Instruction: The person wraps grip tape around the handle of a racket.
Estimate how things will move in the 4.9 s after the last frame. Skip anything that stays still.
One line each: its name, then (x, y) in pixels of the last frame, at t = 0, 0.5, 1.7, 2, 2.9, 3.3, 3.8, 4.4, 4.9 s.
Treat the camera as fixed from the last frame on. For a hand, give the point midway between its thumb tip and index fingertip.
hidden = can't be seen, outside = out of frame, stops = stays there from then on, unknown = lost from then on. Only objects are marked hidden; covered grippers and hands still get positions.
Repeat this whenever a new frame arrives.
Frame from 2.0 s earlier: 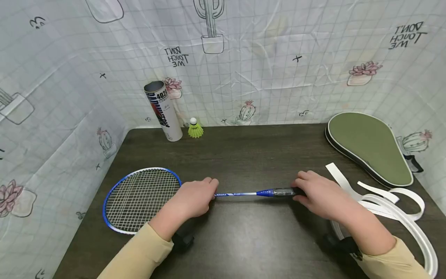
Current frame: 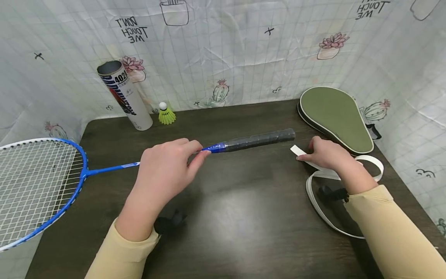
blue and white badminton racket: (132, 165) (130, 167) (130, 166) (128, 166) (142, 167) (141, 160) (140, 164) (134, 166) (136, 168)
white grip tape strip: (328, 175) (309, 192) (320, 181) (319, 181) (315, 182) (315, 182) (315, 181) (311, 180) (311, 179)
left hand: (211, 158) (213, 153) (214, 146) (212, 145) (222, 147) (225, 140) (226, 143) (218, 141) (223, 145)
right hand: (310, 155) (280, 169) (249, 149) (250, 152) (244, 138) (242, 144) (240, 145) (241, 153) (240, 146)

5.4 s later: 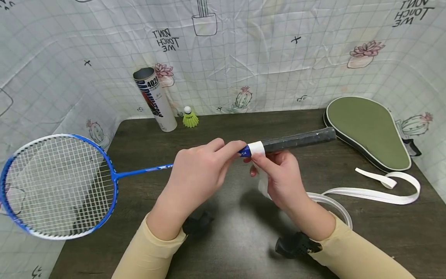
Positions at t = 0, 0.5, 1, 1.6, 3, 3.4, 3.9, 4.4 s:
blue and white badminton racket: (160, 167) (159, 168) (160, 170) (157, 172) (156, 175) (157, 178) (172, 152) (168, 153)
white grip tape strip: (333, 192) (333, 192) (331, 192) (328, 190) (327, 190) (326, 190) (327, 189) (321, 188)
left hand: (248, 150) (248, 159) (243, 154) (241, 159) (239, 164) (240, 168) (222, 148) (210, 147)
right hand: (259, 152) (261, 151) (257, 159) (252, 161) (250, 166) (249, 158) (269, 150) (262, 156)

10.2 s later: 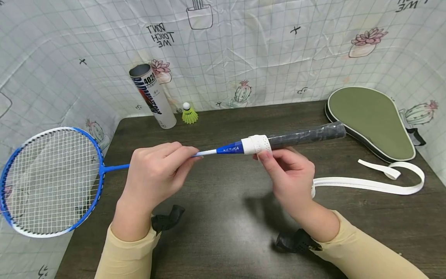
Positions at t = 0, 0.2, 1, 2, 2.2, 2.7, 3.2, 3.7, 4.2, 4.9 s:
blue and white badminton racket: (155, 162) (155, 161) (155, 165) (155, 165) (155, 165) (153, 157) (152, 158) (151, 158) (166, 149) (160, 151)
white grip tape strip: (325, 181) (324, 181) (322, 181) (318, 180) (319, 180) (320, 181) (321, 185) (323, 190) (328, 192) (334, 196)
left hand: (206, 154) (207, 155) (207, 157) (206, 159) (204, 156) (204, 150) (202, 148) (198, 151) (176, 143) (162, 148)
right hand: (267, 156) (267, 155) (267, 155) (265, 154) (266, 154) (266, 155) (267, 153) (262, 143) (272, 147) (278, 148)

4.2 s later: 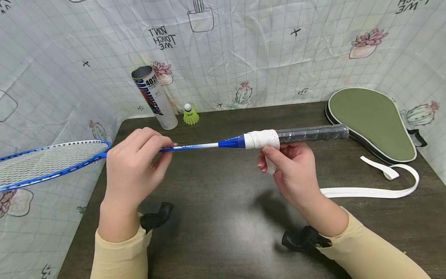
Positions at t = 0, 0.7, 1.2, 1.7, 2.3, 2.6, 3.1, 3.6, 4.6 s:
blue and white badminton racket: (167, 150) (162, 152) (156, 156) (156, 157) (160, 157) (156, 151) (155, 155) (154, 154) (158, 155)
white grip tape strip: (326, 193) (332, 197) (335, 198) (333, 196) (332, 195) (333, 200) (331, 196) stops
left hand: (177, 144) (163, 149) (160, 153) (162, 155) (166, 156) (163, 148) (170, 152) (167, 147) (171, 150)
right hand: (271, 148) (277, 149) (276, 156) (275, 156) (277, 152) (276, 152) (274, 153) (268, 157) (271, 154)

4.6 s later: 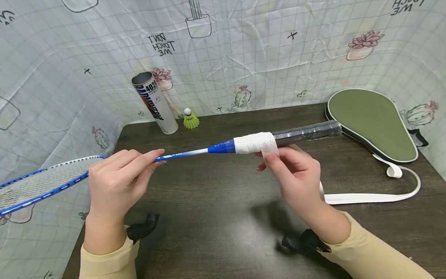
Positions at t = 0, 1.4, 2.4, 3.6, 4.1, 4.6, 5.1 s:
white grip tape strip: (328, 198) (325, 194) (326, 191) (279, 142) (283, 137) stops
left hand: (170, 154) (171, 157) (171, 150) (161, 158) (160, 152) (160, 148) (164, 156)
right hand: (270, 156) (273, 156) (270, 153) (283, 155) (285, 151) (286, 148) (284, 151)

